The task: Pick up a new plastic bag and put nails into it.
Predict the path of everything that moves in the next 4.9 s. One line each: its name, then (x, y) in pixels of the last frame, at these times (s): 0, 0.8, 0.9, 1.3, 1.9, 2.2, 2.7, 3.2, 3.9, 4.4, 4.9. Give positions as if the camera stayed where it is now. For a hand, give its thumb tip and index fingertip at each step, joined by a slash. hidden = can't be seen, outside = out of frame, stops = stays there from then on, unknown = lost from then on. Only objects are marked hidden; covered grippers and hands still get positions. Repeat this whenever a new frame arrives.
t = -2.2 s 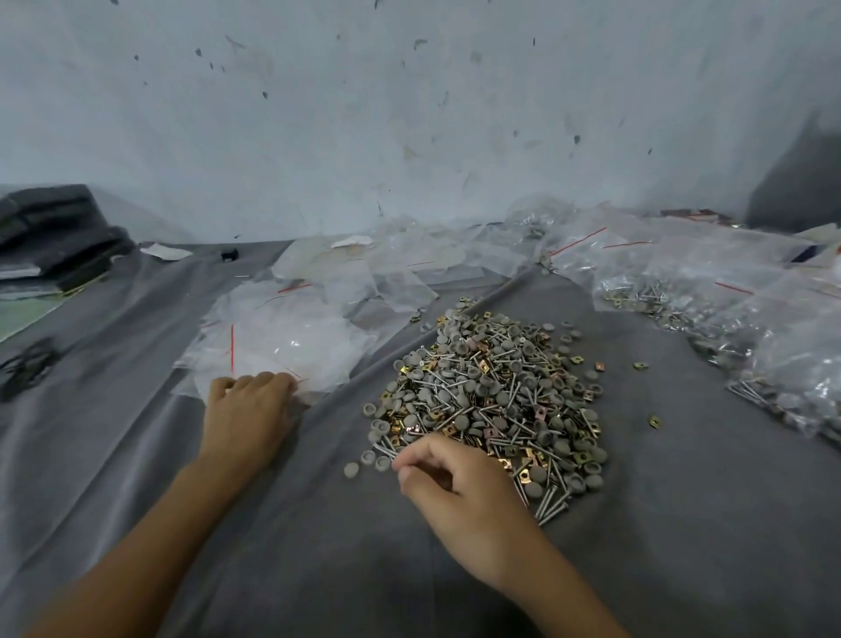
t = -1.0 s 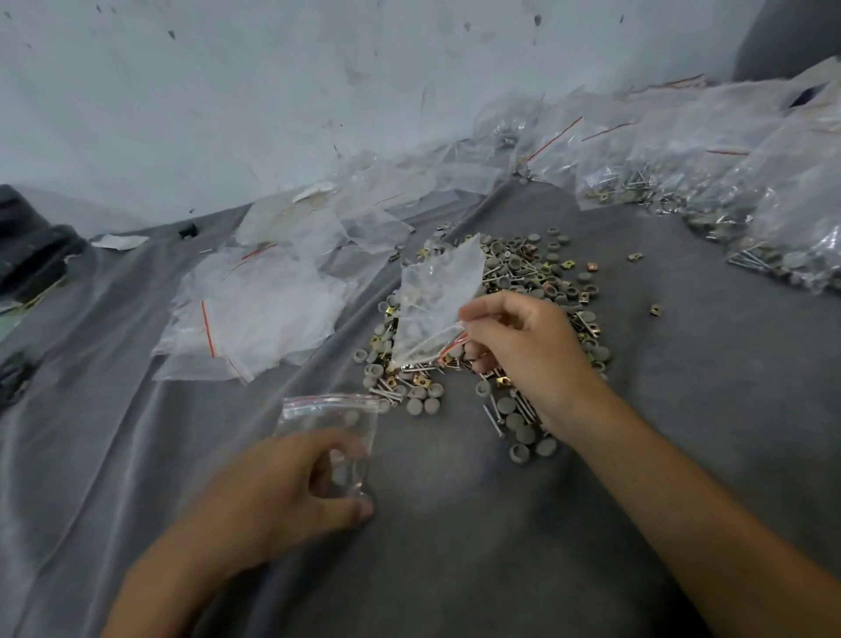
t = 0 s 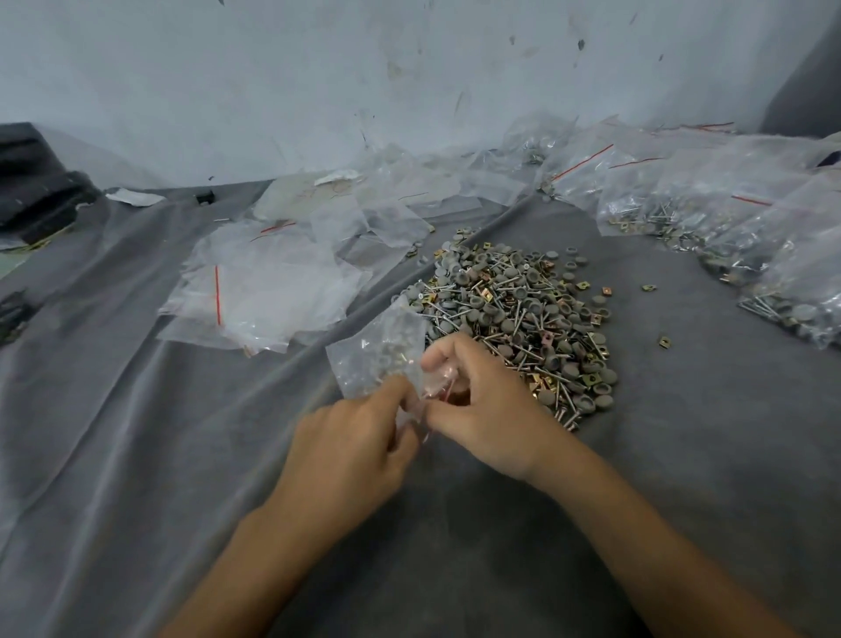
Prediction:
clear zip bag with red seal: (384, 353) (324, 368) (329, 378) (343, 377) (361, 379) stops
left hand: (422, 419)/(415, 402) (310, 359)/(337, 341) (319, 362)/(349, 348) (369, 377)/(399, 359) (384, 386)/(416, 368) (398, 387)/(417, 368) (400, 386)/(419, 361) (392, 379)/(408, 354) stops
right hand: (415, 400)/(419, 370) (488, 334)/(479, 315) (504, 333)/(495, 326) (511, 385)/(497, 390) (498, 407)/(499, 403) (480, 392)/(482, 401) (415, 401)/(421, 405) (484, 396)/(487, 397) (480, 415)/(485, 422) (443, 377)/(431, 372) (502, 414)/(517, 423)

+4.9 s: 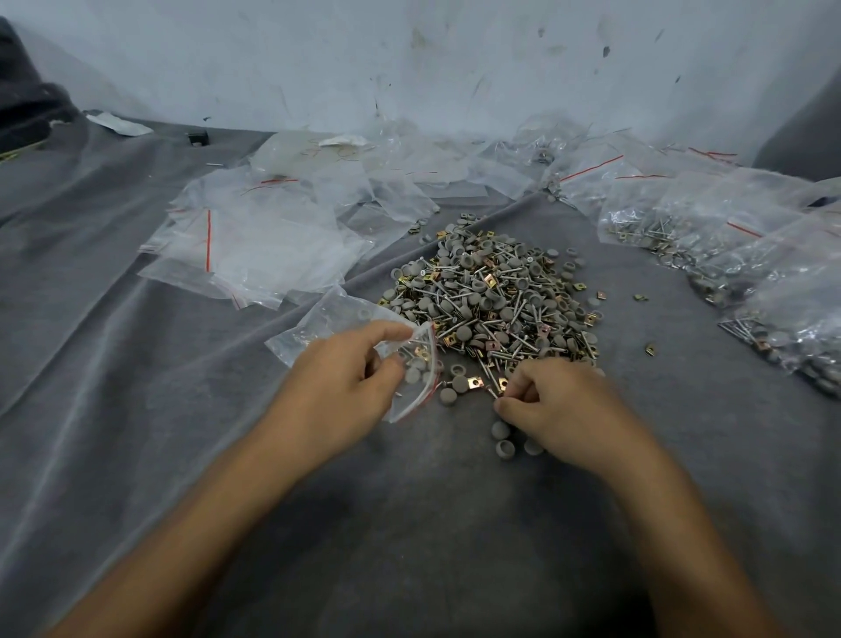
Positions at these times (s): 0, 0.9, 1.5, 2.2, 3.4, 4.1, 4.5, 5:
right hand: (493, 398)/(508, 408) (443, 349)/(437, 346) (432, 395)/(439, 389) (471, 334)/(457, 344) (445, 375)/(445, 379) (418, 367)/(397, 335) (490, 362)/(495, 367) (494, 374)/(505, 389)

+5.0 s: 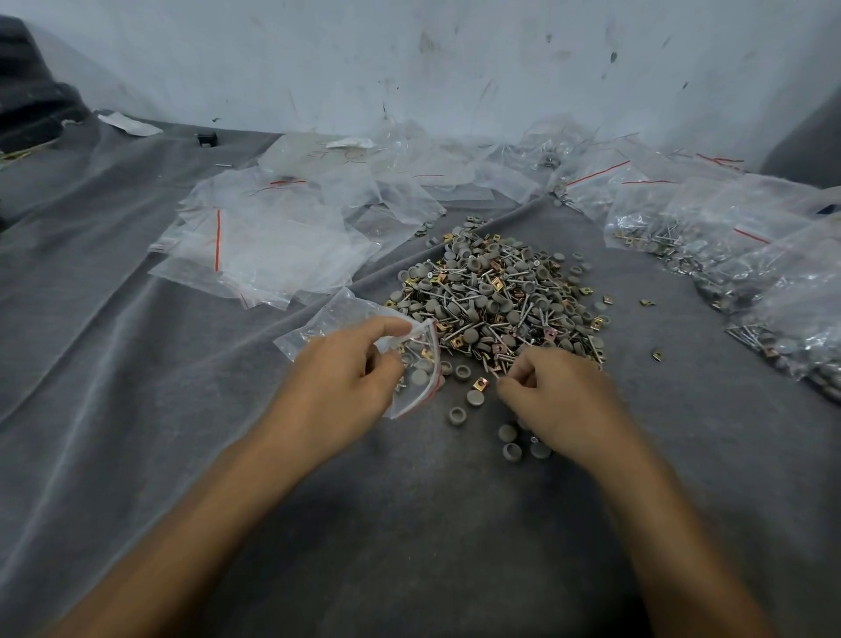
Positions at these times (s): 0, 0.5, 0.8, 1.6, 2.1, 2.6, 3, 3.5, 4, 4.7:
left hand: (395, 346)/(415, 316) (398, 350)/(418, 321) (392, 347)/(413, 320) (383, 331)/(402, 311) (380, 330)/(401, 310) (383, 332)/(405, 312) (392, 340)/(412, 317) stops
right hand: (500, 377)/(512, 392) (416, 379)/(420, 378) (453, 364)/(441, 353) (447, 364)/(430, 336) (449, 371)/(432, 363) (468, 373)/(468, 368) (423, 363)/(420, 356) (456, 392)/(463, 388) (442, 368)/(446, 363) (514, 350)/(510, 349)

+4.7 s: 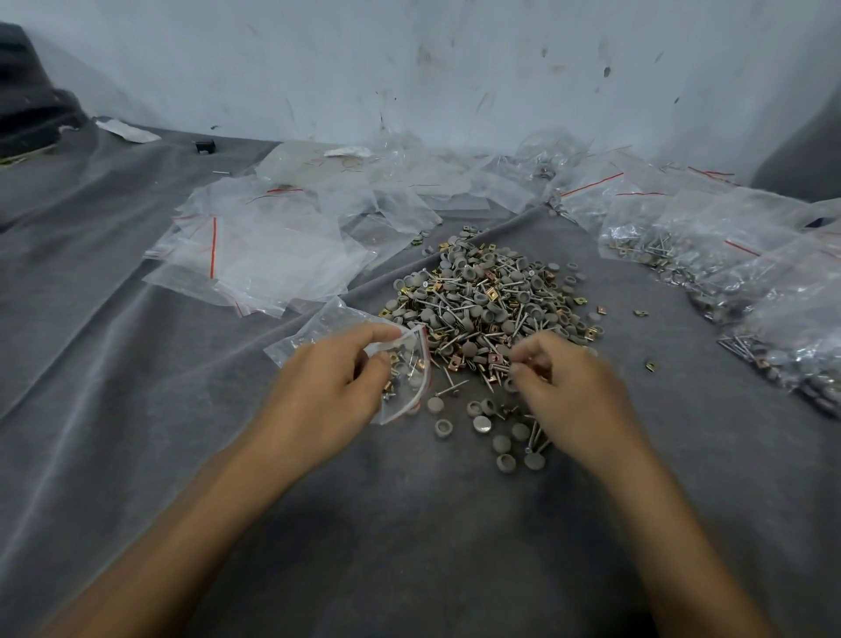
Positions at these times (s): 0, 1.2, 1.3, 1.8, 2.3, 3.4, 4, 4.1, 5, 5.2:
right hand: (509, 360)/(504, 359) (512, 389)/(519, 382) (512, 389)/(518, 386) (480, 360)/(484, 374) (440, 357)/(435, 363) (498, 407)/(513, 404) (415, 375)/(416, 367) (422, 369)/(416, 350) (505, 365)/(501, 379) (463, 364)/(457, 373)

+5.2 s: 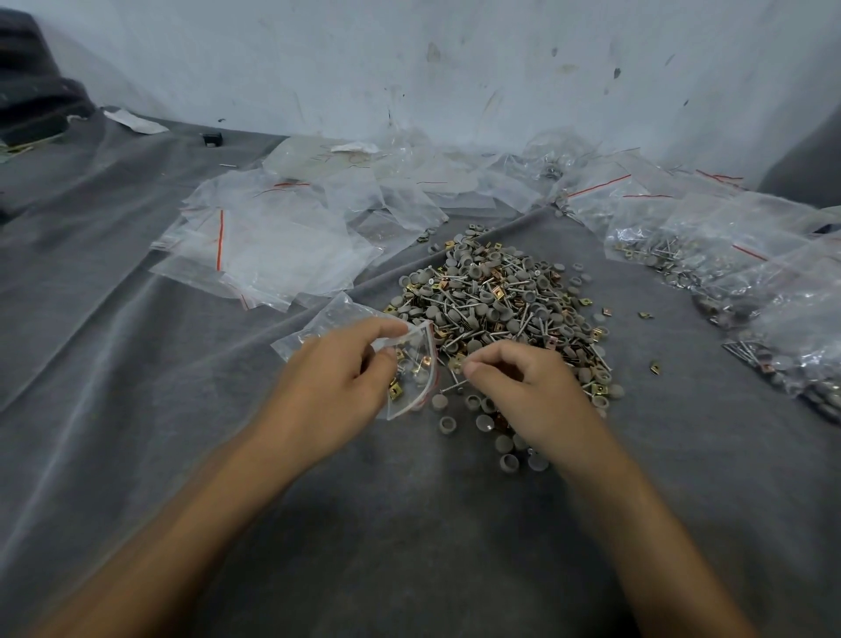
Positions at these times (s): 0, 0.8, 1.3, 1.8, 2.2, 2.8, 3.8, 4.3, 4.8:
clear zip bag with red seal: (365, 347) (364, 348) (365, 347) (365, 348) (375, 365) (369, 363) (365, 353) stops
left hand: (389, 343)/(411, 318) (389, 343)/(412, 320) (387, 342)/(410, 320) (389, 344)/(410, 321) (373, 314)/(398, 317) (395, 346)/(388, 336) (400, 360)/(412, 340) stops
right hand: (468, 361)/(462, 370) (511, 396)/(514, 400) (508, 406)/(512, 412) (461, 375)/(462, 380) (417, 375)/(406, 362) (468, 369)/(448, 364) (429, 382)/(420, 364) (462, 404)/(465, 398) (451, 404)/(459, 400)

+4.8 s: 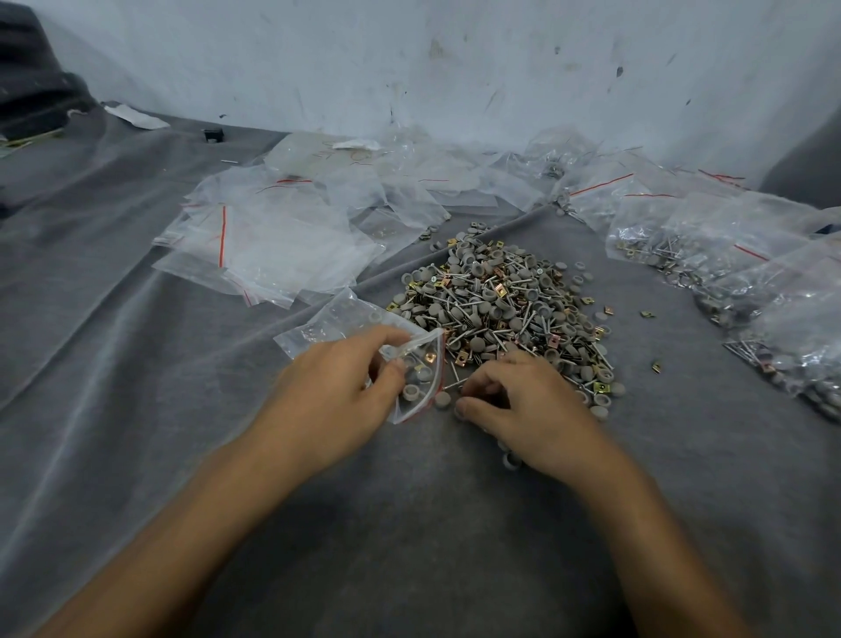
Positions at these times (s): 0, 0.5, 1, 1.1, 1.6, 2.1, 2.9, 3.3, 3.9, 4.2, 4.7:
clear zip bag with red seal: (368, 347) (367, 348) (366, 347) (366, 347) (373, 345) (379, 333) (391, 344) stops
left hand: (406, 355)/(420, 335) (406, 355)/(416, 334) (405, 354)/(416, 333) (404, 353)/(415, 332) (379, 334)/(402, 314) (361, 314)/(385, 289) (389, 334)/(411, 312) (398, 342)/(418, 320) (399, 349)/(422, 328) stops
right hand: (454, 401)/(462, 398) (465, 374)/(464, 386) (440, 362)/(425, 358) (463, 368)/(453, 369) (485, 405)/(484, 410) (474, 402)/(478, 404) (478, 408)/(483, 415) (468, 415)/(479, 410) (474, 388)/(473, 384) (496, 460)/(495, 427) (493, 424)/(484, 412)

